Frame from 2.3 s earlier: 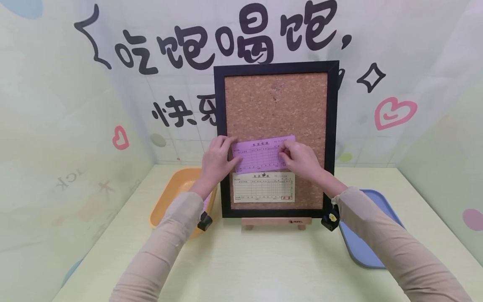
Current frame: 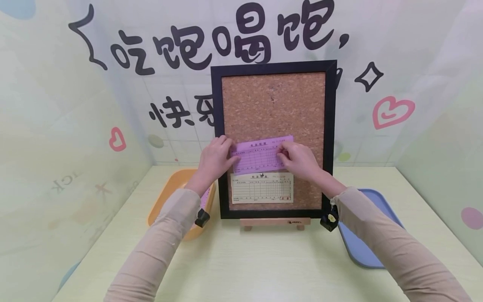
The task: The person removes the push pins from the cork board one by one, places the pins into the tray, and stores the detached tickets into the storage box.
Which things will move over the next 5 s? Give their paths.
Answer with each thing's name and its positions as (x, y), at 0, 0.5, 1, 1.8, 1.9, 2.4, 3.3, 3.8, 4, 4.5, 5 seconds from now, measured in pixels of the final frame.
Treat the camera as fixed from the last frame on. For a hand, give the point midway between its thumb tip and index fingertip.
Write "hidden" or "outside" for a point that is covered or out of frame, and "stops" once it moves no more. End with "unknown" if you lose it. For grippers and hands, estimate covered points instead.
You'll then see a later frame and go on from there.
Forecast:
purple paper ticket: (261, 155) (261, 156) (262, 155) (262, 156) (262, 156) (262, 155) (254, 151) (234, 155) (224, 161) (206, 169) (193, 182)
small dark push pin: hidden hidden hidden hidden hidden hidden hidden hidden (304, 172) (317, 181) (333, 192)
left hand: (231, 153) (229, 148) (229, 148) (230, 154) (230, 153) (227, 148) (215, 146) (194, 156) (185, 162) (166, 173) (154, 188)
right hand: (271, 155) (271, 155) (271, 154) (271, 154) (271, 155) (271, 154) (282, 160) (291, 168) (297, 172) (311, 181) (325, 191)

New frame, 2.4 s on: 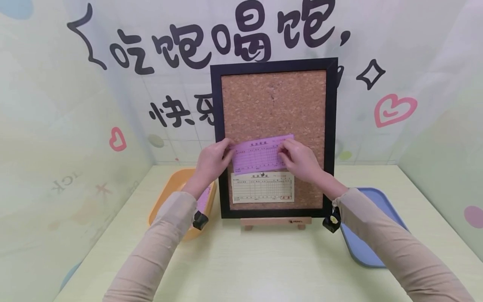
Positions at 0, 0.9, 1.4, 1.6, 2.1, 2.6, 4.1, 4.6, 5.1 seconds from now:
purple paper ticket: (263, 154) (253, 150) (233, 155) (223, 161) (206, 168) (193, 182) (187, 202) (194, 203) (193, 206)
small dark push pin: hidden hidden hidden (304, 172) (318, 180) (334, 191) (353, 220) (356, 227) (356, 228)
left hand: (227, 148) (215, 145) (194, 156) (185, 162) (165, 172) (154, 187) (163, 208) (176, 213) (175, 213)
right hand: (271, 154) (282, 160) (292, 167) (297, 172) (312, 180) (326, 190) (346, 219) (349, 226) (347, 228)

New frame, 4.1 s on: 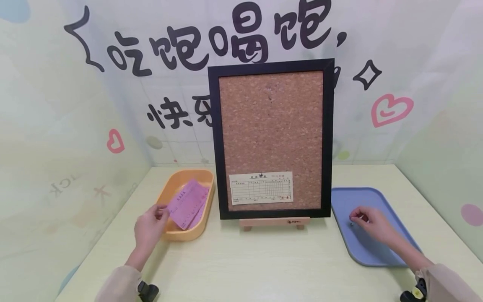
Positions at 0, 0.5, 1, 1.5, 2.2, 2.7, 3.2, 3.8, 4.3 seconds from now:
small dark push pin: (351, 219) (354, 226) (353, 228) stops
left hand: (162, 209) (175, 214) (174, 215) (188, 206) (215, 190) (219, 187) stops
right hand: (343, 218) (347, 225) (345, 227) (345, 224) (335, 210) (323, 200) (291, 192) (263, 181) (259, 177)

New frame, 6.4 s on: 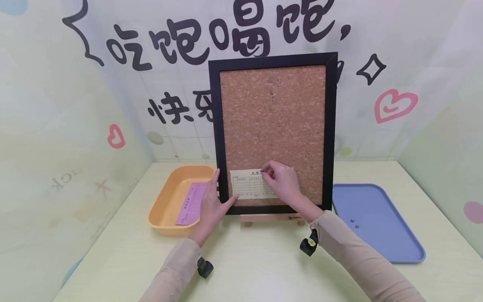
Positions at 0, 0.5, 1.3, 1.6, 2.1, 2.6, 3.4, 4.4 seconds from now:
small dark push pin: (262, 170) (262, 171) (262, 170) (262, 171) (263, 173) (268, 176) (275, 180) (275, 181)
left hand: (222, 182) (222, 182) (222, 182) (222, 182) (222, 182) (222, 182) (221, 181) (231, 172)
right hand: (256, 171) (256, 172) (256, 172) (256, 171) (256, 174) (261, 178) (268, 182) (268, 183)

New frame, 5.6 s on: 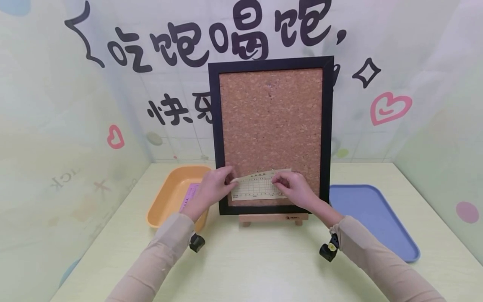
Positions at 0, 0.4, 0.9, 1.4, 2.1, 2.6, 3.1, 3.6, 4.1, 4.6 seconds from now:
cream paper ticket: (261, 185) (261, 187) (260, 191) (249, 192) (217, 195) (190, 191) (178, 188) (182, 190) (189, 195) (192, 200)
small dark push pin: (273, 181) (273, 182) (283, 188) (298, 195) (325, 197) (339, 206) (340, 210) (339, 213) stops
left hand: (230, 181) (231, 181) (228, 184) (217, 187) (183, 192) (154, 192) (145, 194) (153, 198) (163, 201) (172, 206)
right hand: (267, 184) (267, 185) (275, 190) (292, 195) (317, 198) (332, 204) (333, 208) (332, 211) (332, 213) (332, 215)

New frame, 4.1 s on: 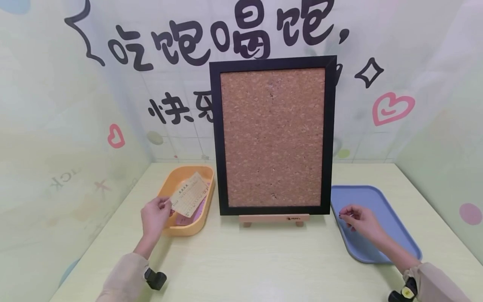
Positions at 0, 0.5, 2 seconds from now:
left hand: (164, 201) (173, 206) (173, 210)

